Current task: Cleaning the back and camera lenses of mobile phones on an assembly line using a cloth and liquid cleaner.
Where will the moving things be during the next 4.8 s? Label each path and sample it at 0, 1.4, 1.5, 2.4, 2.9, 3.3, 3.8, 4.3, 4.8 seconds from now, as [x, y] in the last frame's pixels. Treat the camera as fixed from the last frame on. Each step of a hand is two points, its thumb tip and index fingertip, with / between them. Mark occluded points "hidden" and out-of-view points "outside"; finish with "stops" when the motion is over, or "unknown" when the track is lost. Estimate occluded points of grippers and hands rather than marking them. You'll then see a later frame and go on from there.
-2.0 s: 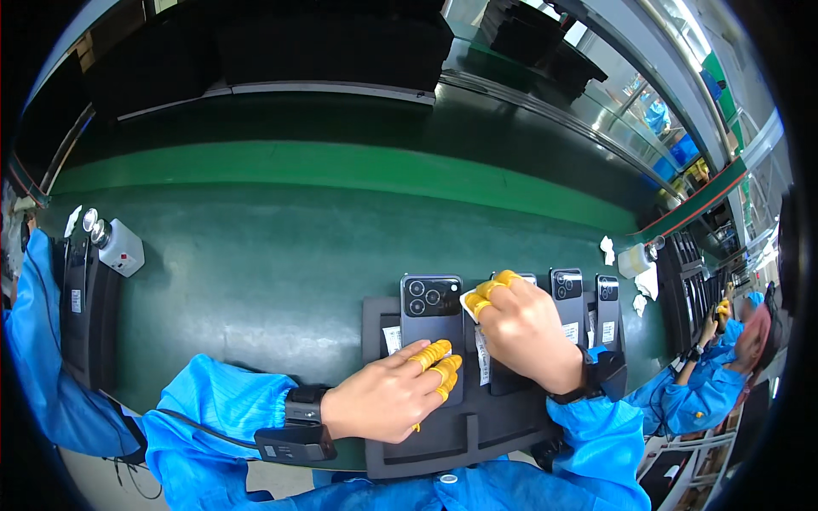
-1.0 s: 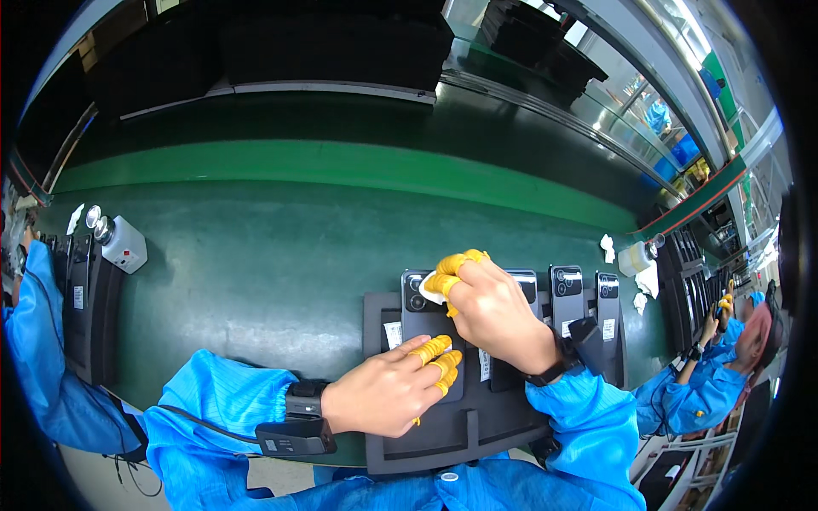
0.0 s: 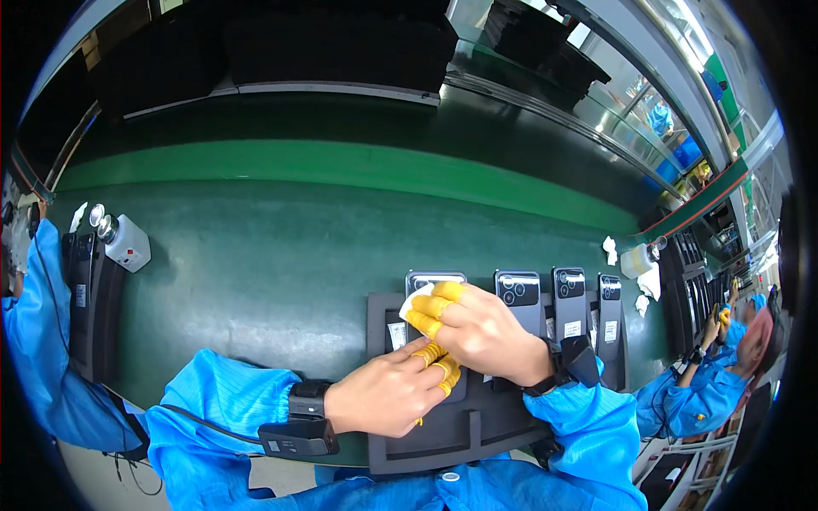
white cleaning wipe: [414, 304] [434, 307] [471, 310] [438, 278] [450, 297] [428, 308] [445, 288] [441, 282] [446, 306]
right hand: [440, 340]/[417, 321] [456, 345]/[444, 326] [488, 335]/[480, 322] [454, 308]/[453, 295] [463, 335]/[463, 321] [449, 339]/[445, 324] [461, 315]/[457, 302] [458, 305]/[450, 293] [469, 324]/[463, 315]

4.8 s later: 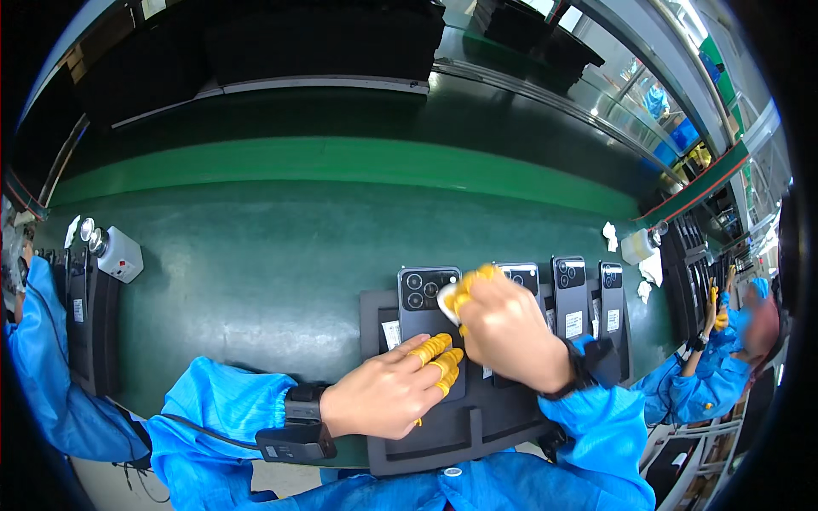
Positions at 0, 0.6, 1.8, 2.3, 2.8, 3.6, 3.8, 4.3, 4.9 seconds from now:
white cleaning wipe: [447, 301] [457, 308] [628, 295] stops
white cleaning wipe: hidden hidden hidden hidden hidden hidden [745, 187] [652, 331] [694, 283]
black foam tray of phones: [509, 388] [509, 388] [509, 388] [513, 354] [486, 359] stops
left hand: [420, 403]/[446, 380] [422, 402]/[449, 379] [370, 399]/[416, 374] [378, 447]/[417, 432] [446, 381]/[510, 365] [421, 300]/[459, 262] [507, 238]/[543, 173] [640, 296]/[627, 286] [605, 319]/[629, 278]
right hand: [470, 320]/[464, 311] [481, 330]/[463, 304] [635, 315]/[639, 300] [609, 314]/[609, 317] [730, 195]/[728, 190] outside [683, 157]/[669, 127] [649, 309]/[622, 270] [675, 279]/[680, 265]

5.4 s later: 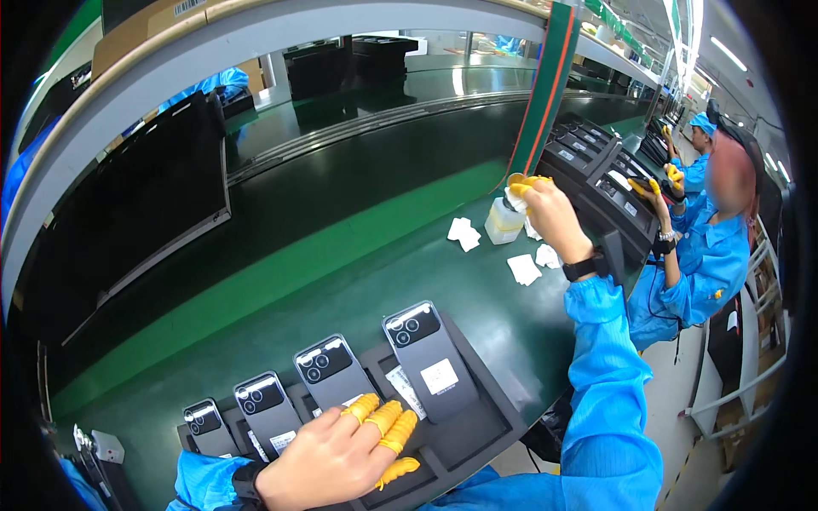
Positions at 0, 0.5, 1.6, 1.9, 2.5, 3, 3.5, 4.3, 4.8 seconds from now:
white cleaning wipe: [516, 198] [525, 197] [412, 326] [448, 318] [413, 330] [408, 333] [434, 329] [431, 334] [436, 362]
left hand: [410, 460]/[409, 418] [450, 462]/[452, 418] [453, 466]/[450, 428] [454, 466]/[451, 430] [453, 466]/[447, 432] [450, 467]/[451, 425] [450, 468]/[447, 432] stops
right hand: [528, 202]/[519, 193] [544, 205]/[537, 200] [429, 338]/[408, 317] [457, 319]/[435, 300] [428, 340]/[409, 321] [431, 337]/[414, 318] [447, 334]/[422, 315] [442, 336]/[417, 318] [454, 367]/[422, 350]

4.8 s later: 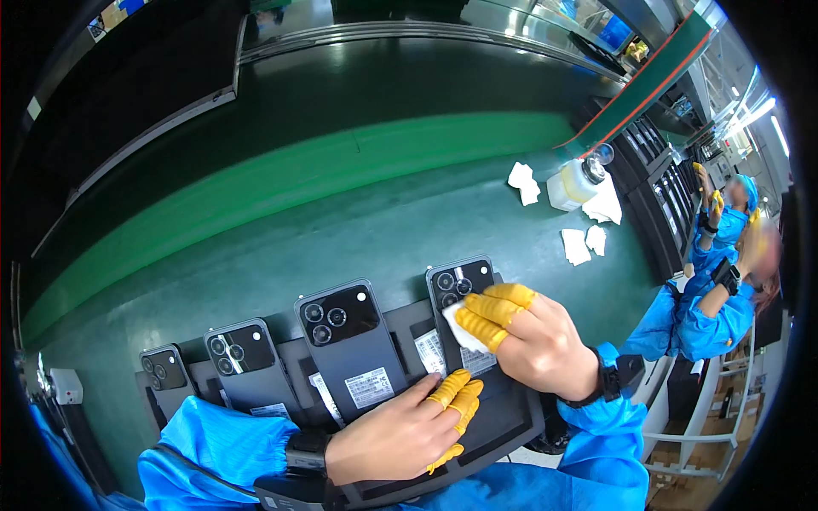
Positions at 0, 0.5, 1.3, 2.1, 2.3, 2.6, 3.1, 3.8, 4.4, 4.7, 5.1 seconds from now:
white cleaning wipe: [463, 326] [446, 309] [510, 241] [468, 292] [450, 307] [496, 253] [535, 246] [486, 319] [509, 271] [479, 294] [470, 313]
right hand: [493, 344]/[465, 317] [484, 336]/[460, 308] [520, 264]/[514, 248] [491, 301]/[480, 287] [476, 322]/[468, 303] [504, 267]/[502, 251] [543, 266]/[543, 254] [506, 319]/[496, 306] [516, 290]/[514, 272] [503, 312]/[488, 292] [490, 327]/[476, 313]

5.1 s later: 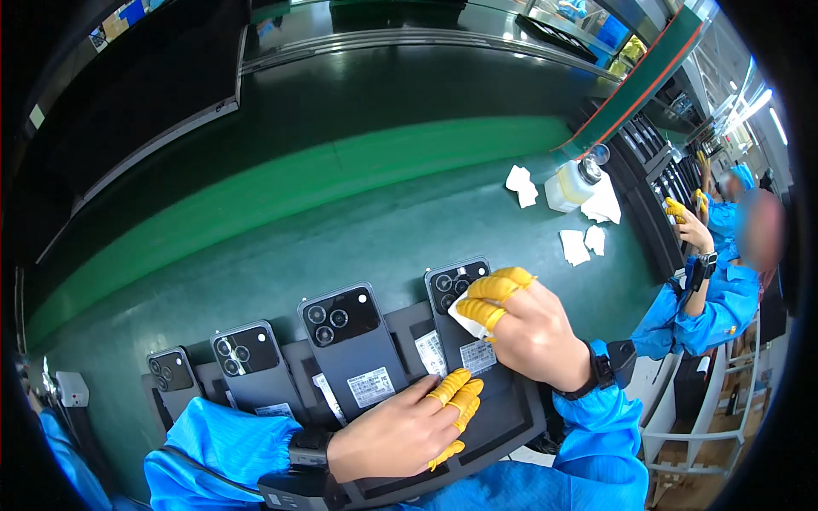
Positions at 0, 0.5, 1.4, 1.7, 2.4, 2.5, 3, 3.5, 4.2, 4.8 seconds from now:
white cleaning wipe: [467, 316] [451, 285] [472, 314] [508, 293] [440, 284] [471, 248] [537, 255] [475, 323] [438, 315] [439, 310]
left hand: [458, 444]/[467, 405] [453, 446]/[466, 405] [453, 443]/[466, 403] [455, 445]/[461, 408] [452, 445]/[459, 412] [454, 446]/[462, 410] [454, 445]/[465, 404] [456, 442]/[465, 404] [452, 444]/[465, 407] [446, 444]/[452, 421]
right hand: [487, 329]/[473, 315] [473, 308]/[461, 285] [490, 334]/[477, 312] [529, 307]/[515, 289] [461, 301]/[457, 285] [486, 266]/[486, 255] [547, 270]/[541, 253] [494, 336]/[479, 311] [465, 339]/[454, 321] [465, 344]/[463, 331]

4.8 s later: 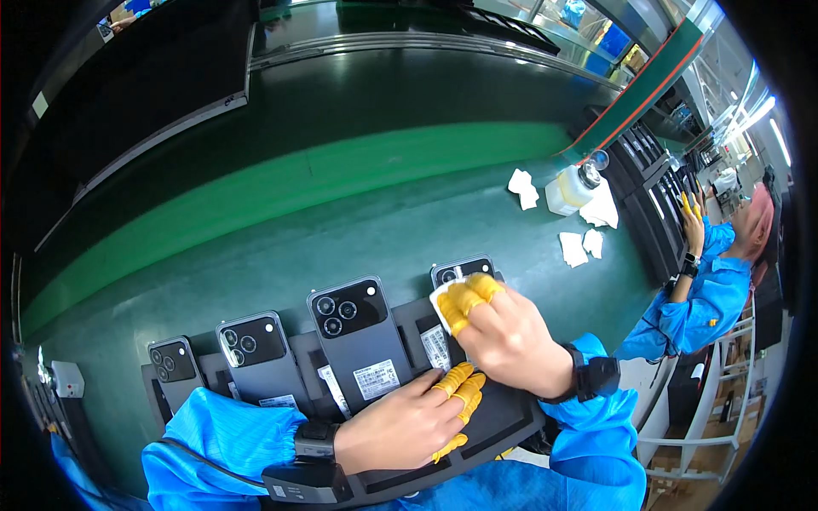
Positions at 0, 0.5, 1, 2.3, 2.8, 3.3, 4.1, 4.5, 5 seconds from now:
white cleaning wipe: [442, 304] [463, 312] [475, 307] [496, 323] [446, 323] [498, 304] [426, 335] [463, 312] [471, 352]
left hand: [446, 438]/[453, 415] [454, 437]/[462, 403] [453, 438]/[467, 398] [460, 438]/[467, 402] [449, 434]/[454, 417] [462, 437]/[475, 395] [450, 437]/[454, 417] [453, 436]/[462, 404] [457, 436]/[466, 400]
right hand: [467, 338]/[465, 324] [484, 333]/[475, 319] [494, 325]/[482, 303] [510, 341]/[501, 314] [462, 351]/[454, 320] [516, 320]/[505, 292] [467, 347]/[444, 324] [487, 328]/[468, 301] [493, 350]/[470, 338]

